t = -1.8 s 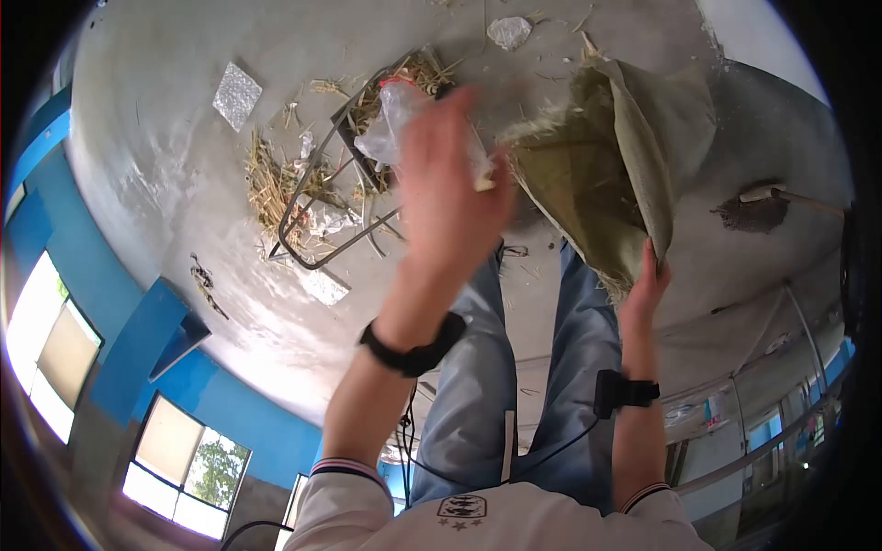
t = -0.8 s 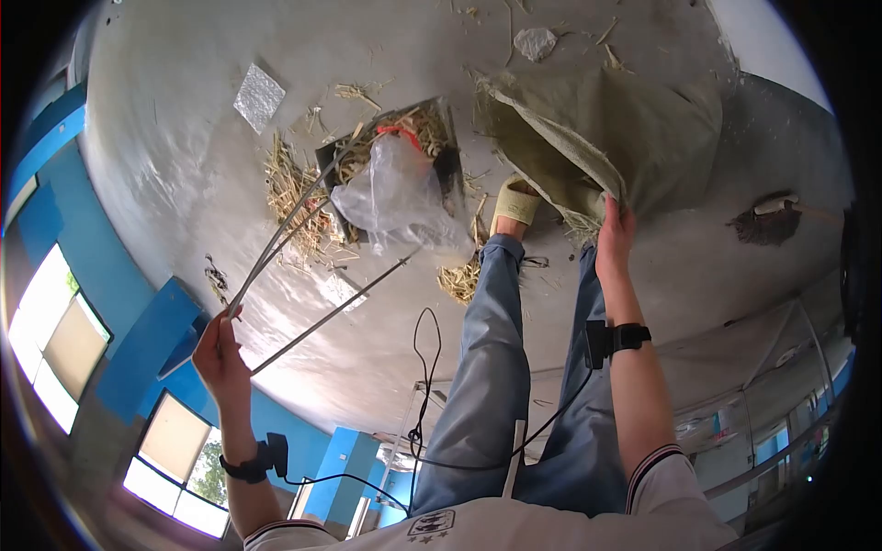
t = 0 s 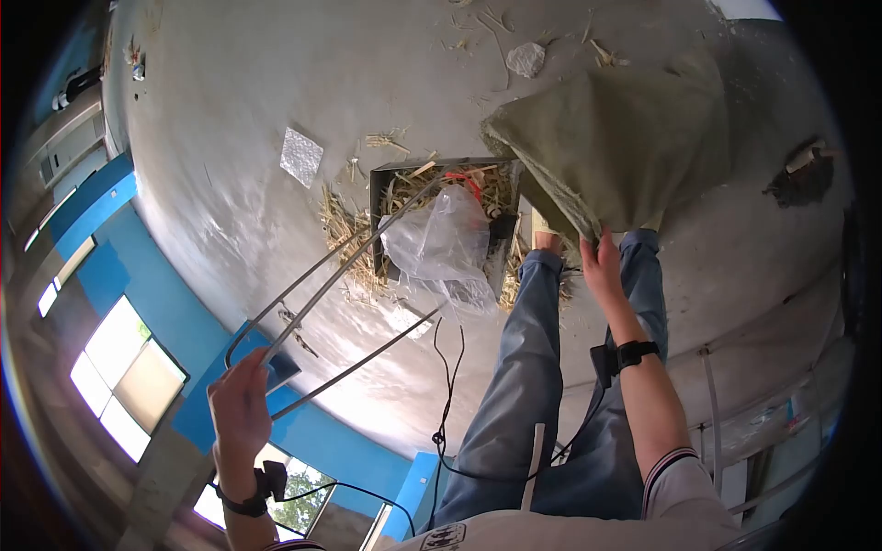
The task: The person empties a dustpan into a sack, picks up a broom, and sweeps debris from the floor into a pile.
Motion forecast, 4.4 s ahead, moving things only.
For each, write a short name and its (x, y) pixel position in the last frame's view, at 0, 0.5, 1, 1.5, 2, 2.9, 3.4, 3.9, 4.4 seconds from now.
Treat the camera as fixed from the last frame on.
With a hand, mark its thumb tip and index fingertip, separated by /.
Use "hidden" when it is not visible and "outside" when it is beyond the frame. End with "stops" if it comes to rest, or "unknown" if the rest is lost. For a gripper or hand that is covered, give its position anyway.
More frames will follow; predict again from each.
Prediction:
metal dustpan with long wire handle: (444, 223) (506, 212) (540, 206) (545, 211) (547, 229) hidden hidden hidden hidden
green woven sack: (613, 149) (633, 167) (645, 161) (647, 170) (659, 172) (737, 287) (757, 284) (707, 211) (741, 250)
clear plastic bag: (441, 245) (510, 224) (568, 231) (576, 238) (574, 229) hidden hidden hidden hidden
bunch of dry straw scraps: (420, 186) (489, 154) (525, 156) (532, 154) (609, 268) hidden hidden hidden hidden
left hand: (257, 370)/(260, 355) (211, 291)/(231, 276) (121, 172)/(168, 218) (110, 190)/(170, 228) (216, 426)/(257, 379) unknown
right hand: (584, 237)/(593, 222) (587, 270)/(596, 254) (601, 292)/(605, 278) (604, 299)/(610, 291) (606, 303)/(613, 290) (617, 432)/(628, 385) (673, 393)/(686, 357) (665, 180)/(664, 158) (626, 189)/(625, 174)

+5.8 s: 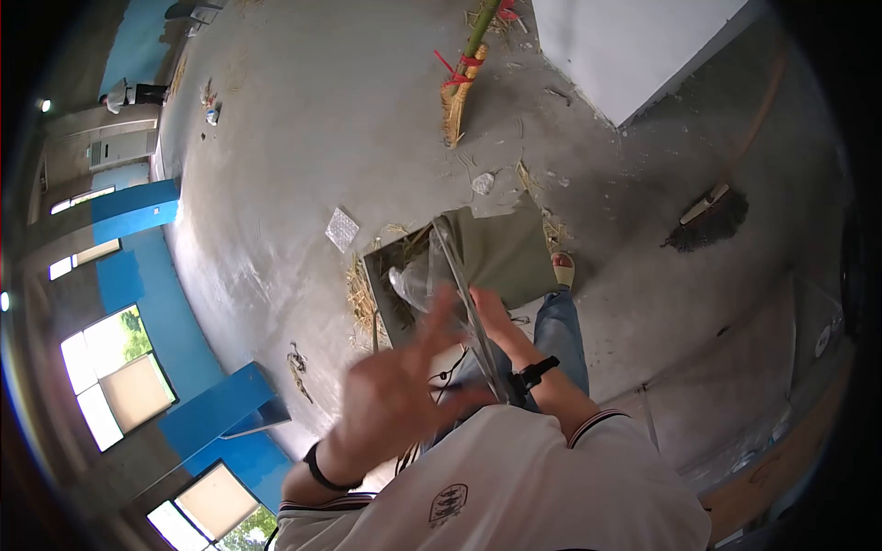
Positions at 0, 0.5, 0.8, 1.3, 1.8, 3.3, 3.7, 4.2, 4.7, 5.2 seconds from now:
metal dustpan with long wire handle: (409, 282) (404, 268) (391, 288) (390, 299) (402, 301) (416, 277) (377, 282) (374, 279) (408, 264) (414, 255)
green woven sack: (503, 255) (494, 246) (490, 234) (502, 232) (493, 240) (494, 245) (503, 246) (522, 242) (510, 242) (496, 245)
clear plastic bag: (420, 275) (426, 257) (436, 265) (458, 252) (448, 254) (517, 243) (545, 230) (570, 230) (558, 234) (535, 239)
bunch of dry straw scraps: (407, 255) (397, 246) (406, 257) (430, 261) (446, 275) (496, 260) (517, 245) (542, 241) (532, 242) (511, 246)
left hand: (482, 398)/(447, 309) (473, 374)/(452, 348) (507, 379)/(486, 366) (500, 408)/(472, 391) (496, 396)/(474, 384) (436, 384)/(431, 367) (355, 411)/(357, 390) (325, 332)/(332, 335) (333, 305)/(355, 319) (356, 301)/(379, 310)
right hand: (459, 292)/(468, 295) (455, 285)/(463, 288) (484, 276)/(486, 271) (501, 274)/(503, 266) (498, 267)/(503, 265) (506, 260)/(512, 247) (533, 247)/(541, 235) (555, 245)/(563, 233) (542, 249)/(548, 238) (518, 254)/(525, 243)

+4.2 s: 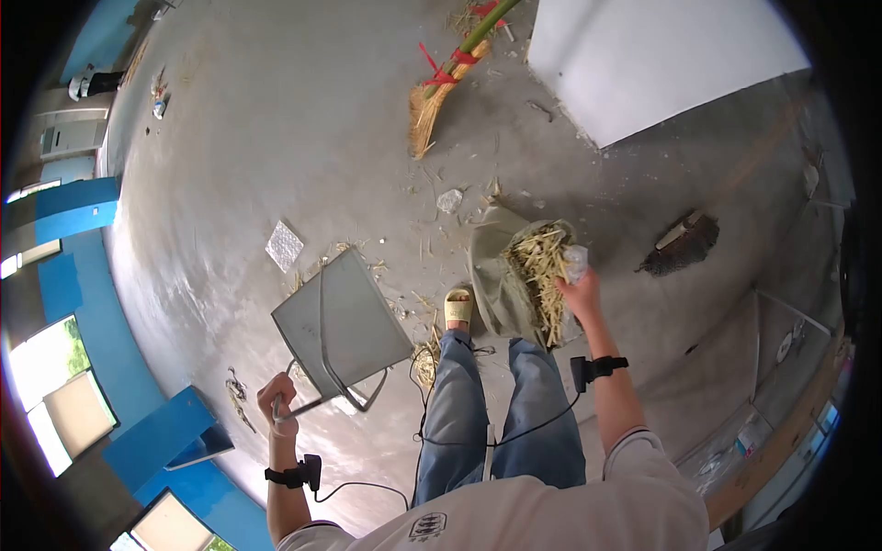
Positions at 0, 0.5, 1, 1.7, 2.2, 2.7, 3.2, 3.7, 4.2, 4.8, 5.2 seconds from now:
metal dustpan with long wire handle: (340, 324) (375, 306) (387, 287) (392, 280) stops
green woven sack: (517, 273) (497, 271) (477, 274) (479, 271) (494, 263) (496, 267) (467, 277) (496, 289) (599, 342) (712, 313) (749, 233)
clear plastic bag: (575, 260) (563, 265) (536, 270) (540, 272) (556, 275) (519, 257) (507, 284) (513, 291) hidden hidden hidden
bunch of dry straw scraps: (542, 273) (529, 273) (504, 277) (508, 279) (513, 281) (487, 289) (441, 299) (476, 294) hidden hidden hidden
left hand: (279, 403)/(287, 399) (282, 349)/(309, 366) (308, 340)/(337, 351) (397, 351)/(388, 353) (477, 304)/(471, 299) (453, 300)/(450, 298) (390, 301)/(392, 293) (419, 297)/(420, 286) (485, 288)/(494, 272) (642, 219)/(643, 211) (708, 156)/(702, 153)
right hand: (557, 277)/(566, 263) (542, 281)/(549, 269) (514, 287)/(521, 275) (519, 288)/(526, 273) (531, 293)/(540, 275) (530, 278)/(545, 255) (575, 263)/(584, 258) (602, 261)/(592, 256) (692, 327)/(673, 331) (744, 329)/(734, 311) (771, 266)/(760, 246)

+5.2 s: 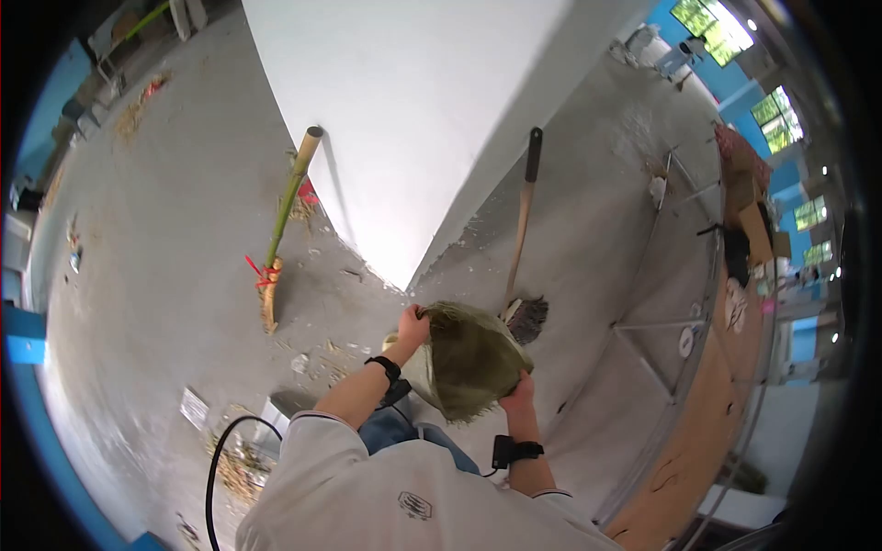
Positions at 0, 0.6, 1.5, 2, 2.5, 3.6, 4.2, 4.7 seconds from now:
green woven sack: (469, 358) (452, 282) (436, 308) stops
straw broom with green bamboo handle: (280, 231) (280, 231) (280, 231) (280, 231) (291, 245) (98, 300) (73, 334) (59, 346)
left hand: (426, 311)/(424, 309) (234, 378)/(233, 375) (345, 546)/(347, 543) (168, 452)/(167, 445) (173, 351)/(167, 322) (87, 282)/(81, 292) (65, 327)/(71, 339) (45, 340)/(47, 338)
right hand: (522, 363)/(505, 352) (494, 279)/(490, 282) (376, 325)/(374, 322) (268, 259)/(256, 243) (295, 219)/(293, 208) (110, 294)/(105, 283) (50, 309)/(53, 309) (46, 345)/(48, 345)

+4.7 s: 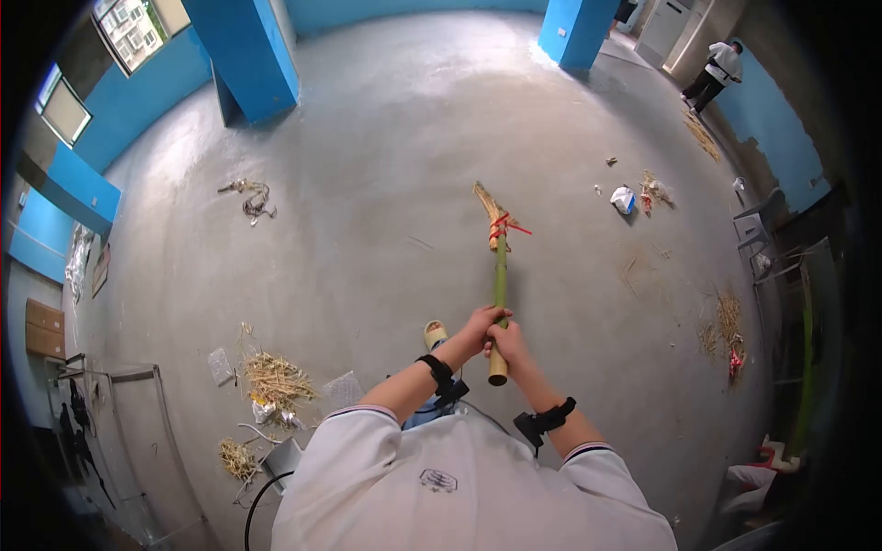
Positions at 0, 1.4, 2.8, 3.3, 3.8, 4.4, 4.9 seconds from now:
straw broom with green bamboo handle: (500, 269) (423, 275) (354, 406) (392, 328) (365, 419) outside outside
square of bubble wrap: (342, 390) (342, 390) (342, 390) (342, 390) (342, 390) outside outside
left hand: (504, 317)/(507, 320) (438, 306)/(449, 305) (370, 499)/(374, 489) (408, 400)/(413, 391) (397, 507)/(399, 495) outside outside
right hand: (487, 334)/(489, 329) (421, 284)/(424, 285) (358, 412)/(364, 414) (396, 350)/(399, 344) (376, 441)/(385, 426) outside outside

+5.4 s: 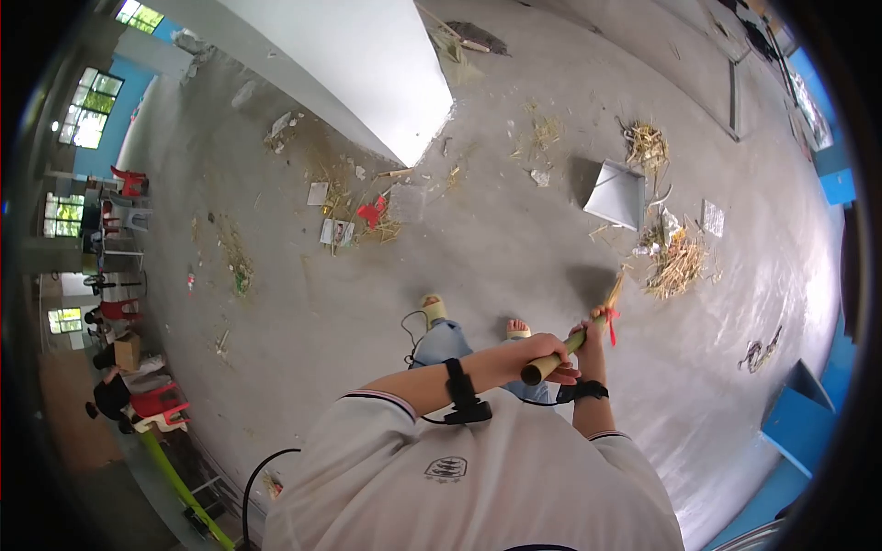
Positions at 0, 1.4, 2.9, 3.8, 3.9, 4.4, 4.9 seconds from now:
straw broom with green bamboo handle: (590, 328) (294, 236) (221, 252) (412, 371) (437, 389) (516, 406) (666, 451)
square of bubble wrap: (407, 202) (407, 202) (198, 218) (248, 246) (248, 246) hidden hidden
left hand: (568, 356)/(571, 361) (237, 279)/(252, 279) (181, 281)/(185, 283) (310, 381)/(321, 382) (338, 387)/(346, 386) (485, 365)/(471, 377) (690, 451)/(679, 453)
right hand: (584, 319)/(585, 322) (317, 242)/(317, 247) (246, 262)/(248, 262) (434, 353)/(435, 354) (456, 368)/(454, 370) (517, 380)/(512, 378) (647, 432)/(642, 431)

